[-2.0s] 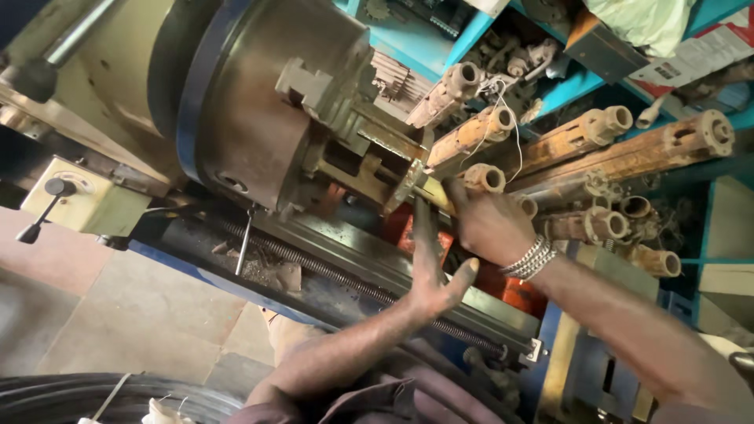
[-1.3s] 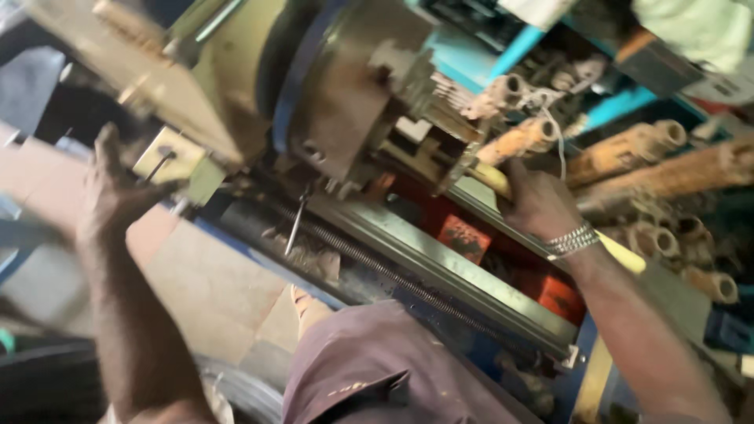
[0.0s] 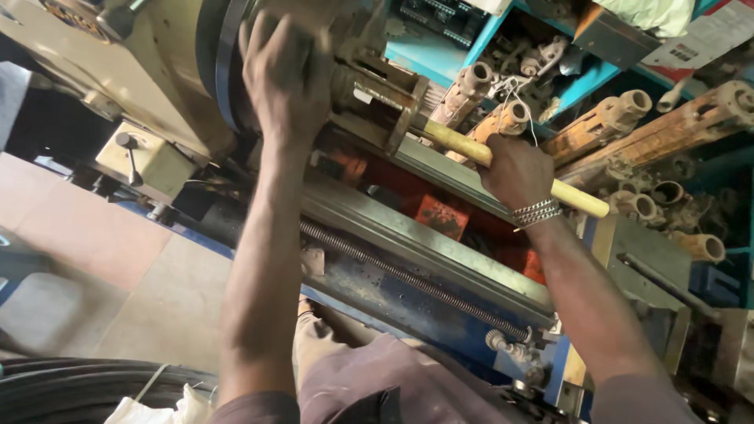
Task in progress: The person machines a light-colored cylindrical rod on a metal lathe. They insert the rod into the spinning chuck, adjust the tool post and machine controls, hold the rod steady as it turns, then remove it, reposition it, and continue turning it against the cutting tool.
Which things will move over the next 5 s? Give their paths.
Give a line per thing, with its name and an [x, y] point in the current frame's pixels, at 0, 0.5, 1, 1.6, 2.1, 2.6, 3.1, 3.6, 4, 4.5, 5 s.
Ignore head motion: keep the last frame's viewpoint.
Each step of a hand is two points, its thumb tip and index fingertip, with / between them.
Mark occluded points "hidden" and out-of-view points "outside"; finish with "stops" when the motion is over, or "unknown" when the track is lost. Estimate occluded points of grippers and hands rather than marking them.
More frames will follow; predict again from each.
pale yellow slotted rod: [511, 167] [510, 183] [510, 171] [506, 172] [503, 176] [496, 178] [494, 169] [490, 169] [490, 165] [513, 179] [473, 218]
dark sandpaper strip: [418, 122] [418, 122] [421, 125] hidden hidden hidden hidden hidden [415, 127] [421, 136] [457, 150]
left hand: [325, 38]/[309, 48] [388, 240]/[379, 226] [471, 125]/[473, 141] [465, 123]/[466, 149] [475, 132]/[474, 151] [468, 135]/[463, 154] [469, 124]/[467, 148] [469, 127]/[464, 137] [479, 129]/[472, 134] [505, 146]/[505, 150] [474, 210]/[448, 175]
right hand: [479, 160]/[490, 154] [483, 177]/[489, 157] [526, 189]/[524, 168] [525, 182]/[523, 171] [513, 186]/[516, 166] [508, 191]/[507, 164] [505, 178]/[499, 157] [498, 173]/[486, 160] [496, 175]/[496, 159] [517, 193]/[517, 177] [470, 265]/[479, 260]

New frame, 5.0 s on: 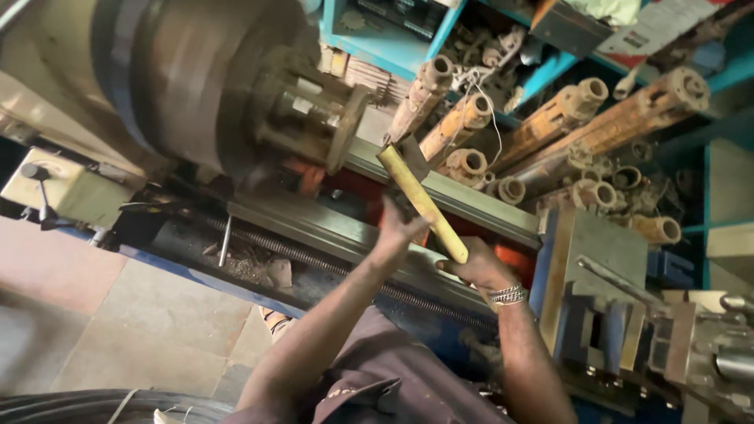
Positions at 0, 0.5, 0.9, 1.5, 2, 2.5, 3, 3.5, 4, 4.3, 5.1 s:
pale yellow slotted rod: [436, 221] [455, 252] [464, 248] [467, 243] [468, 241] [462, 249] [467, 252] [506, 213] [521, 180] [511, 192] [486, 208]
dark sandpaper strip: [409, 158] [412, 179] [427, 181] [425, 178] [426, 179] [430, 184] [458, 213] [464, 225] [457, 211] [446, 216] [439, 224]
left hand: [434, 216]/[408, 179] [420, 178]/[424, 164] [421, 178]/[417, 147] [424, 193]/[436, 162] [443, 171]/[443, 158] [448, 178]/[453, 167] [455, 188]/[462, 184] [466, 203]/[466, 191] [442, 209]/[439, 192] [429, 218]/[429, 190] [437, 217]/[438, 204]
right hand: [438, 268]/[446, 262] [465, 291]/[452, 282] [485, 272]/[454, 275] [475, 265]/[467, 258] [481, 265]/[456, 263] [480, 278]/[450, 278] [475, 286]/[442, 285] [475, 266]/[473, 253] [465, 220]/[468, 221] [462, 227]/[464, 229] [442, 243]/[447, 239]

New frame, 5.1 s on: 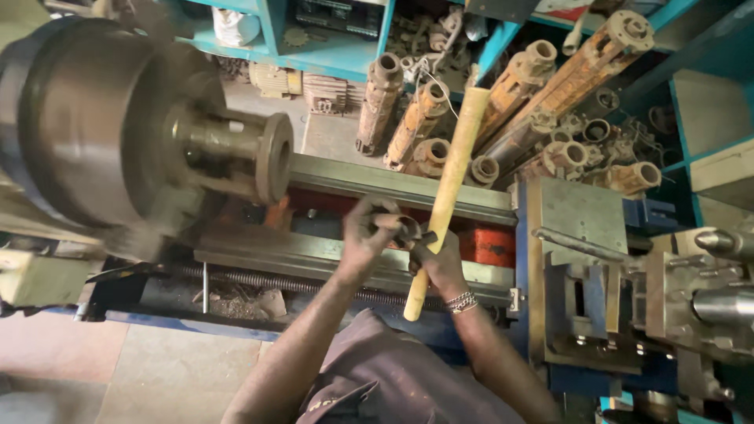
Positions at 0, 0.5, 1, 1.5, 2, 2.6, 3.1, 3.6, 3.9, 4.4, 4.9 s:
pale yellow slotted rod: [445, 200] [413, 211] [459, 226] [449, 198] [430, 239] [407, 276] [380, 204] [393, 186] [394, 185] [383, 177] [433, 239]
dark sandpaper strip: [401, 227] [390, 226] [232, 336] [9, 298] [239, 322] [276, 278] [280, 327] [273, 345] [271, 345] [271, 346] [260, 299]
black switch lever: [2, 283] [2, 283] [2, 283] outside outside stops
left hand: [395, 222]/[393, 210] [376, 207]/[371, 205] [218, 298]/[233, 302] outside [232, 309]/[232, 299] [270, 261]/[266, 255] [267, 309]/[269, 296] [261, 335]/[258, 330] [259, 332]/[256, 331] [257, 334]/[258, 323] [242, 282]/[240, 283]
right hand: [410, 245]/[414, 239] [387, 256]/[392, 257] [440, 252]/[435, 254] [432, 227]/[431, 230] [427, 265]/[427, 255] [419, 299]/[414, 275] [381, 220]/[386, 201] [383, 193]/[378, 169] [383, 193]/[378, 165] [382, 192]/[374, 162] [436, 257]/[427, 226]

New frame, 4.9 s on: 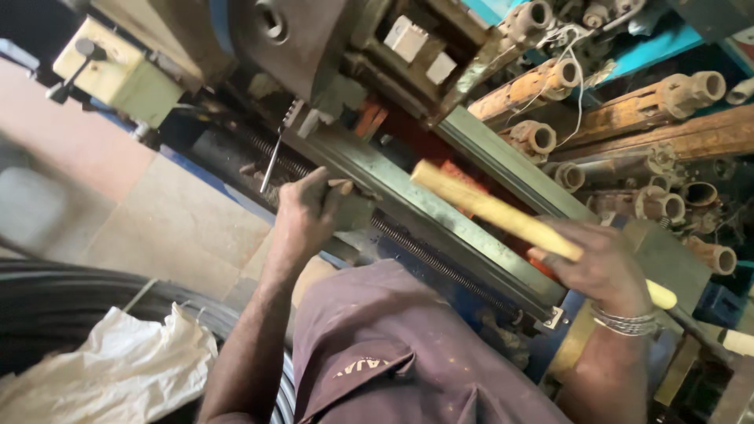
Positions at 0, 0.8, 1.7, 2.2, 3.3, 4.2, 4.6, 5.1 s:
pale yellow slotted rod: [542, 236] [455, 233] [452, 248] [453, 246] [491, 172] [560, 174] [517, 237] [522, 258]
dark sandpaper strip: [350, 212] [323, 204] [333, 214] [343, 207] [436, 207] [453, 227] [430, 185] [446, 203]
left hand: [341, 188]/[337, 187] [309, 179]/[318, 161] [330, 191]/[341, 175] [362, 205]/[354, 194] [447, 217]/[442, 196] [461, 258]/[477, 206] [428, 202]/[446, 153] [443, 220]/[483, 172]
right hand: [536, 254]/[544, 220] [469, 256]/[462, 228] [464, 270]/[451, 247] [471, 269]/[454, 265] [450, 216]/[461, 195] [494, 208]/[511, 198] [513, 261]/[518, 237] [496, 264]/[511, 254]

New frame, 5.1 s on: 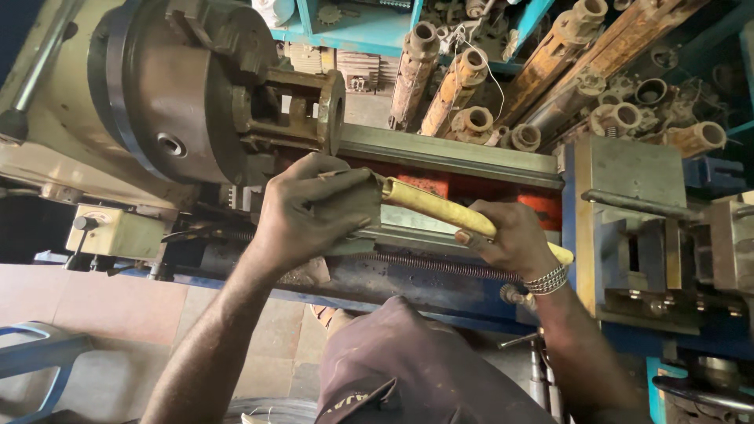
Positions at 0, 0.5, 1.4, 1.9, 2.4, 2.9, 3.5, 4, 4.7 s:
pale yellow slotted rod: [474, 221] [465, 225] [473, 241] [465, 246] [460, 252] [461, 258] [459, 260] [452, 261] [456, 253]
dark sandpaper strip: [356, 205] [363, 218] [353, 216] [340, 214] [334, 234] [335, 246] [328, 249] [336, 259] [355, 255]
left hand: [365, 220]/[366, 169] [379, 225]/[388, 187] [361, 221]/[362, 177] [350, 208]/[348, 192] [343, 201]/[333, 200] [345, 208]/[329, 213] [340, 217]/[335, 208] [357, 236]/[351, 231] [349, 249]/[353, 192]
right hand: [453, 237]/[466, 223] [452, 241]/[458, 237] [440, 250]/[462, 233] [434, 260]/[449, 235] [429, 265]/[447, 237] [427, 271]/[442, 237] [423, 272]/[440, 240] [416, 278]/[431, 244] [424, 266]/[440, 237]

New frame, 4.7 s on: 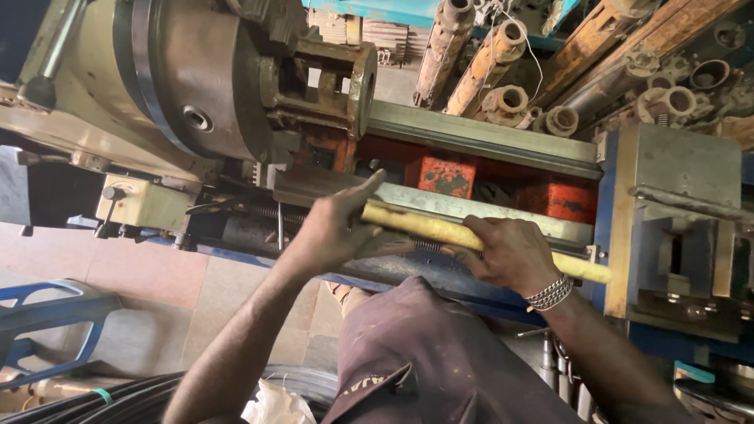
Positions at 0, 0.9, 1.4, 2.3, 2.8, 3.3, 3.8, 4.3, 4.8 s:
pale yellow slotted rod: [483, 241] [480, 238] [468, 240] [454, 203] [458, 205] [458, 202] [454, 211] [449, 207] [455, 216]
dark sandpaper strip: [379, 239] [383, 206] [381, 213] [399, 143] [399, 147] [397, 145] [384, 151] stops
left hand: [374, 232]/[381, 174] [366, 198]/[366, 168] [352, 216]/[367, 167] [424, 149]/[413, 143] [423, 153]/[415, 151] [422, 160]/[402, 147] [415, 161]/[411, 152] [413, 151]/[409, 157] [415, 153]/[415, 150]
right hand: [449, 253]/[466, 224] [445, 246]/[474, 228] [440, 245]/[456, 233] [439, 207]/[444, 203] [443, 209]/[444, 213] [442, 207]/[447, 191] [438, 216]/[439, 218] [434, 213]/[438, 205] [446, 226]/[433, 213]

